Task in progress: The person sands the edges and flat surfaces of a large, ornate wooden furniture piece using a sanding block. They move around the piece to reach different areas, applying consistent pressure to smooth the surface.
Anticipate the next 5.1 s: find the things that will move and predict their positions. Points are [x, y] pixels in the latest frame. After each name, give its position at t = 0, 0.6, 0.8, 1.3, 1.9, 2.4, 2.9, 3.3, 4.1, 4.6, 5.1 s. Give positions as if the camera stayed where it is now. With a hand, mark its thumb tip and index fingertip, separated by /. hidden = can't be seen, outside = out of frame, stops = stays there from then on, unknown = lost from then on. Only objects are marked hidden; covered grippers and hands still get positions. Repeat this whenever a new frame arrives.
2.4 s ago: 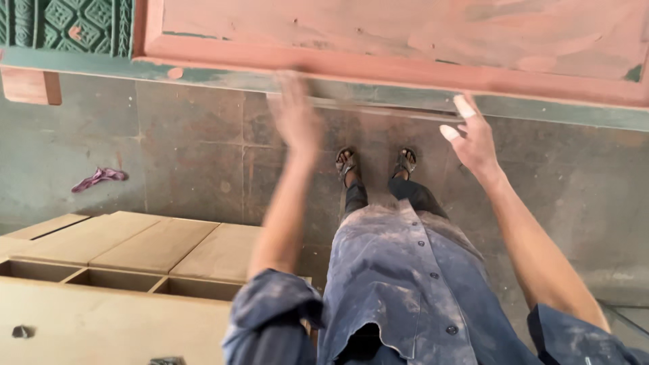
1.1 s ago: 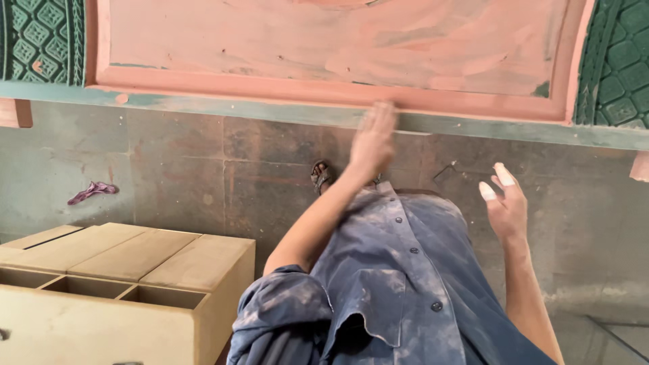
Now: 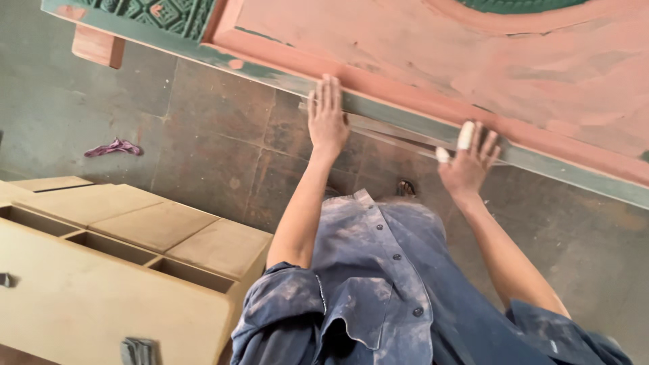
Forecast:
small gray-brown sanding pad: [485, 141] [330, 80] [300, 78] [316, 91] [292, 84] [217, 68] [200, 67] [208, 80] [213, 78] [220, 83] [281, 91]
left hand: [347, 116]/[340, 76] [274, 102]/[275, 68] [246, 99]/[248, 68] [200, 90]/[204, 60] [178, 86]/[186, 56] [167, 82]/[168, 53] [169, 81]/[169, 54] [168, 78]/[169, 52] [173, 86]/[173, 60] [177, 87]/[176, 60] [184, 88]/[185, 62]
right hand: [438, 146]/[470, 117] [304, 118]/[310, 70] [276, 117]/[279, 71] [291, 117]/[310, 85] [259, 92]/[281, 68] [213, 82]/[226, 59] [210, 85]/[214, 59] [218, 102]/[220, 81] [220, 93]/[226, 69] [225, 92]/[236, 72] [253, 110]/[264, 87]

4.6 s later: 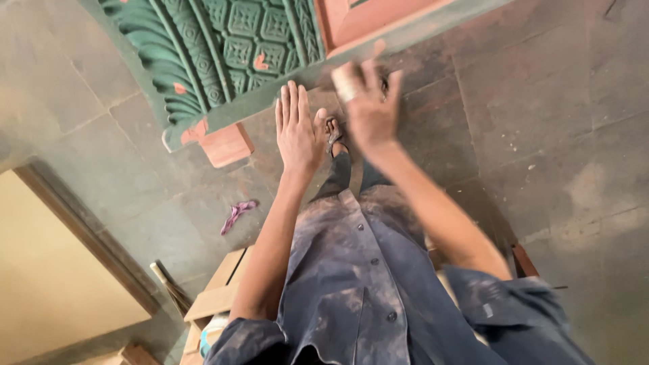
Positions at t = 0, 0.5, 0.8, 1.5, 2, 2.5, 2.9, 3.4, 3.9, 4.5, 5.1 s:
small gray-brown sanding pad: [357, 73] [417, 27] [404, 39] [379, 52] outside outside [458, 1] [380, 58] [358, 63] [303, 79] [262, 105]
left hand: [321, 112]/[298, 88] [328, 107]/[306, 82] [329, 105]/[308, 79] [333, 106]/[305, 77] [337, 105]/[303, 74] [377, 90]/[353, 56] [411, 75]/[388, 38] [381, 88]/[351, 58] [351, 97]/[324, 63] [273, 118]/[245, 91] [255, 127]/[229, 101]
right hand: [367, 77]/[369, 46] [394, 74]/[394, 39] [391, 80]/[383, 46] [387, 75]/[376, 45] [427, 45]/outside [494, 20]/outside [463, 47]/outside [388, 88]/[384, 49] [342, 101]/[337, 68] [291, 118]/[294, 81] [278, 117]/[261, 87]

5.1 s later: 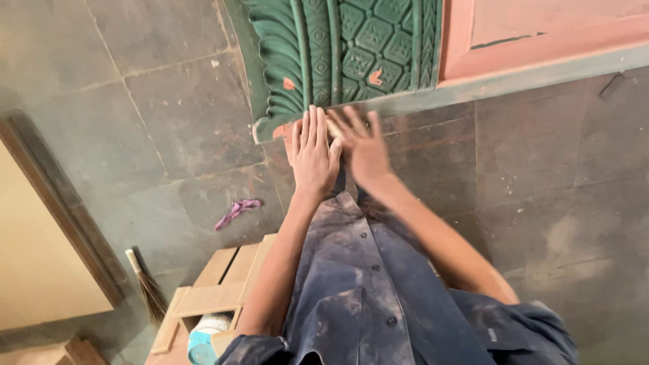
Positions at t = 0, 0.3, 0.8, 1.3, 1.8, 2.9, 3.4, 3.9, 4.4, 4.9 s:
small gray-brown sanding pad: [345, 120] [408, 99] [388, 108] [354, 111] [304, 128] [378, 109] [383, 114] [318, 120] [284, 126] [285, 123]
left hand: [340, 139]/[319, 110] [333, 144]/[316, 115] [332, 145]/[317, 117] [317, 150]/[305, 119] [283, 155]/[265, 124] [267, 170]/[257, 138] [292, 161]/[276, 127] [267, 152]/[256, 125] [264, 160]/[245, 129] [321, 152]/[296, 117]
right hand: [357, 133]/[350, 103] [401, 137]/[410, 93] [344, 132]/[372, 98] [321, 136]/[335, 109] [303, 140]/[311, 108] [338, 132]/[357, 106] [351, 124]/[373, 100] [307, 133]/[321, 108] [281, 142]/[288, 113] [353, 132]/[358, 108]

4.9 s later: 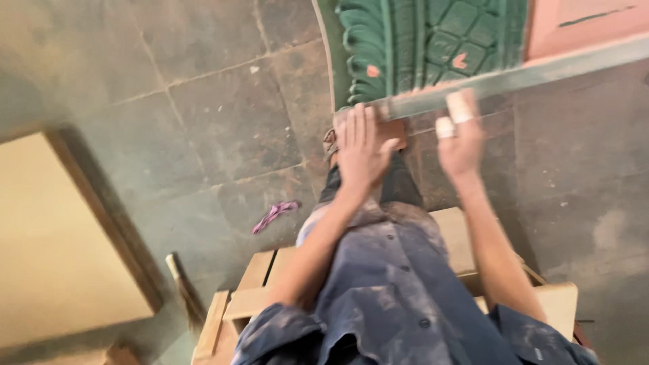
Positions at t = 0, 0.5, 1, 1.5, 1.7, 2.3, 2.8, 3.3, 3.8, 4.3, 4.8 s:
small gray-brown sanding pad: [362, 114] [414, 103] [381, 106] [363, 110] [385, 107] [361, 109] [387, 110] [372, 107] [342, 115] [338, 110] [348, 104]
left hand: [398, 141]/[374, 107] [422, 138]/[397, 100] [414, 135]/[395, 100] [415, 125]/[384, 99] [413, 131]/[392, 99] [397, 130]/[379, 104] [388, 133]/[378, 111] [387, 129]/[380, 108] [387, 129]/[366, 101] [376, 123]/[360, 102] [390, 116]/[370, 93]
right hand: [440, 117]/[445, 93] [475, 80]/[484, 55] [475, 61]/[487, 29] stops

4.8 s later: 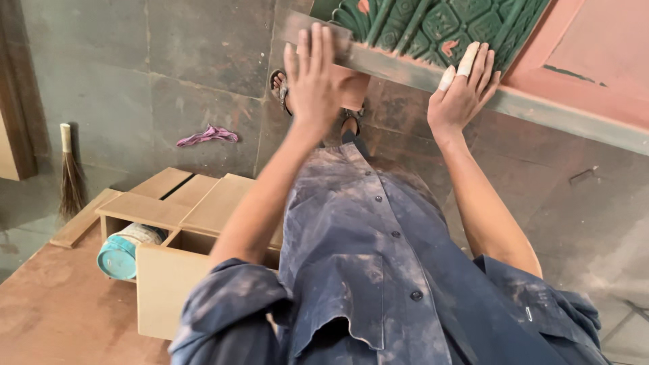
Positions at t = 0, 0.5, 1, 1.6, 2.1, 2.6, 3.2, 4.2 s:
small gray-brown sanding pad: [317, 35] [327, 44] [358, 56] [383, 68] [324, 37] [302, 39] [313, 25] [297, 35]
left hand: [354, 77]/[342, 32] [372, 82]/[352, 41] [380, 87]/[355, 50] [375, 101]/[382, 62] [344, 73]/[364, 40] [301, 66]/[332, 32] [338, 47]/[323, 16] [304, 54]/[305, 29]
right hand: [453, 64]/[478, 38] [450, 64]/[476, 39] [451, 67]/[479, 42] [447, 64]/[478, 36] [448, 59]/[479, 31] [449, 58]/[480, 30] [429, 32]/[482, 15] [426, 41]/[479, 28]

